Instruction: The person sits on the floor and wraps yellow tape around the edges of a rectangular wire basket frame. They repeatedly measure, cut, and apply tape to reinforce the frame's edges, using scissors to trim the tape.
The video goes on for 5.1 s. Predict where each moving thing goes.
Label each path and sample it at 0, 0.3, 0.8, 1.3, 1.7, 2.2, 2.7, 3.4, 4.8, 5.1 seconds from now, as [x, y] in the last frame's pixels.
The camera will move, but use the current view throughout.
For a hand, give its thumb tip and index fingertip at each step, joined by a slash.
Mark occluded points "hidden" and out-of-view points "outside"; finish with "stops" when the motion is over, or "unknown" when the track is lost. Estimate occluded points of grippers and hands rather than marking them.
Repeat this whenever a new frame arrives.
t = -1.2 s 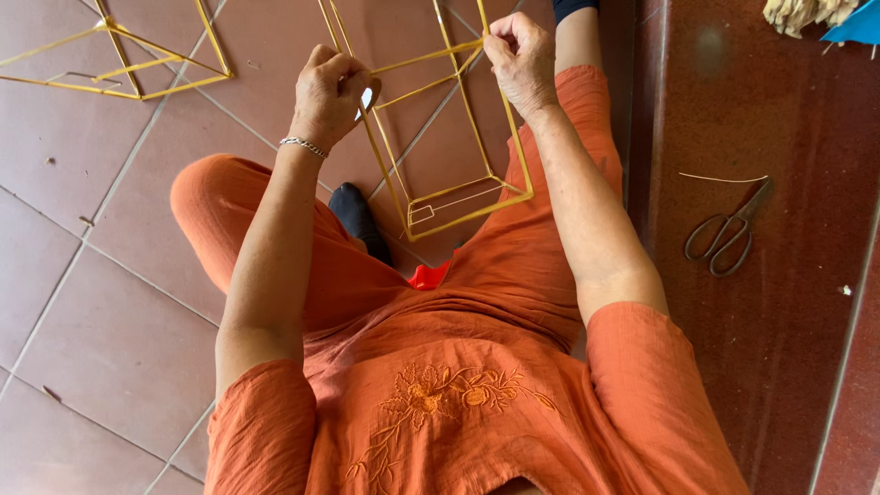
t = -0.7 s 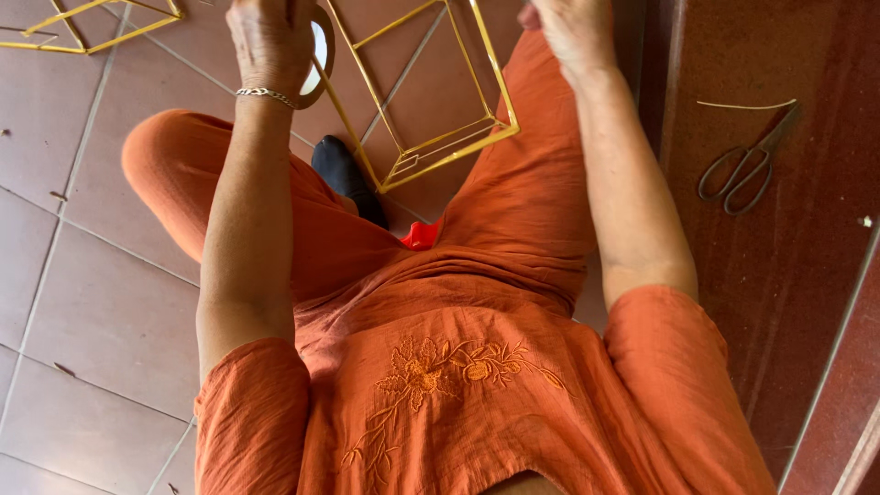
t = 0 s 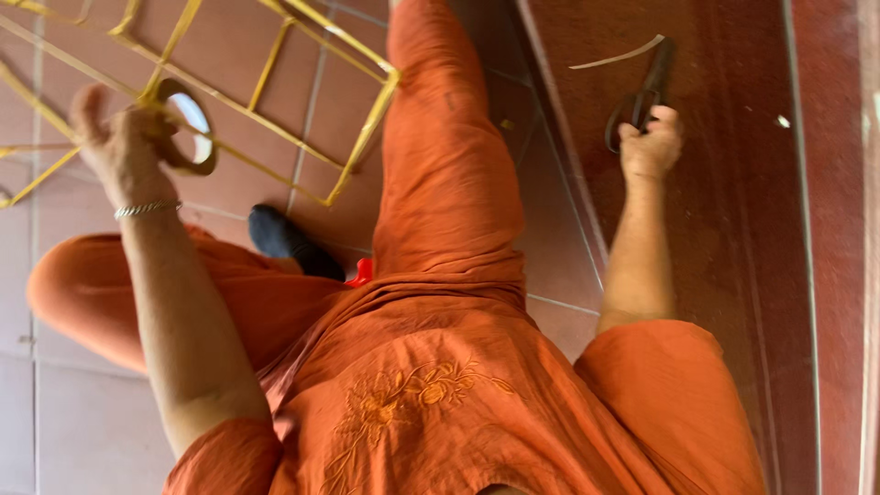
yellow-taped rectangular wire basket frame: [268, 76] [281, 45] [264, 11] outside outside [272, 13] [272, 13] [221, 23] [217, 50] [227, 80]
roll of yellow tape: [184, 127] [196, 111] [189, 79] [206, 99] [214, 92] [246, 158] [217, 151] [134, 128] [199, 267] [262, 282]
dark metal scissors: [643, 103] [650, 76] [357, 37] [164, 77] [149, 71] outside [650, 48] [625, 94] stops
left hand: [140, 106]/[101, 78] [170, 77]/[170, 65] [175, 55]/[165, 51] [173, 45]/[176, 47] [186, 45]/[185, 48] [249, 124]/[254, 123] [367, 176]/[364, 175] [101, 35]/[112, 30] [188, 261]/[187, 258] [270, 279]/[265, 275]
right hand: [626, 121]/[655, 102] [638, 87]/[660, 76] [417, 27]/[376, 6] [178, 30]/[242, 77] [149, 21]/[224, 70] outside [629, 60]/[675, 27] [372, 31]/outside [367, 20]/[355, 24] [372, 73]/[359, 67]

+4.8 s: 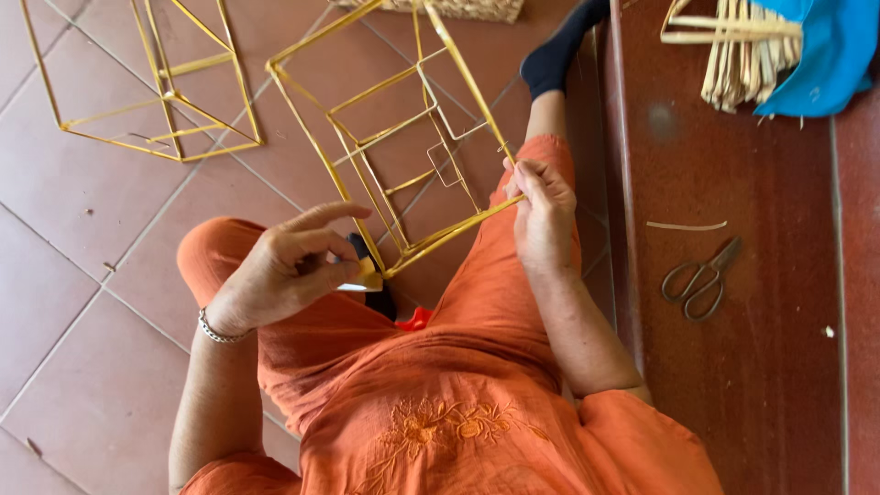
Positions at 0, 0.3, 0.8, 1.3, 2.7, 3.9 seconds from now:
yellow-taped rectangular wire basket frame: [399, 140] [402, 161] [396, 174] [400, 178] [414, 139] [414, 139]
roll of yellow tape: [356, 276] [378, 307] [386, 312] [386, 317] [347, 244] hidden
left hand: [353, 269]/[352, 267] [385, 307]/[382, 303] [382, 311]/[380, 305] [385, 326]/[384, 316] [303, 282]/[319, 204] [361, 160]/[323, 158]
right hand: [525, 163]/[515, 163] [517, 196]/[509, 189] [514, 190]/[511, 200] [594, 181]/[592, 176] [450, 166]/[459, 182] [468, 107]/[481, 113]

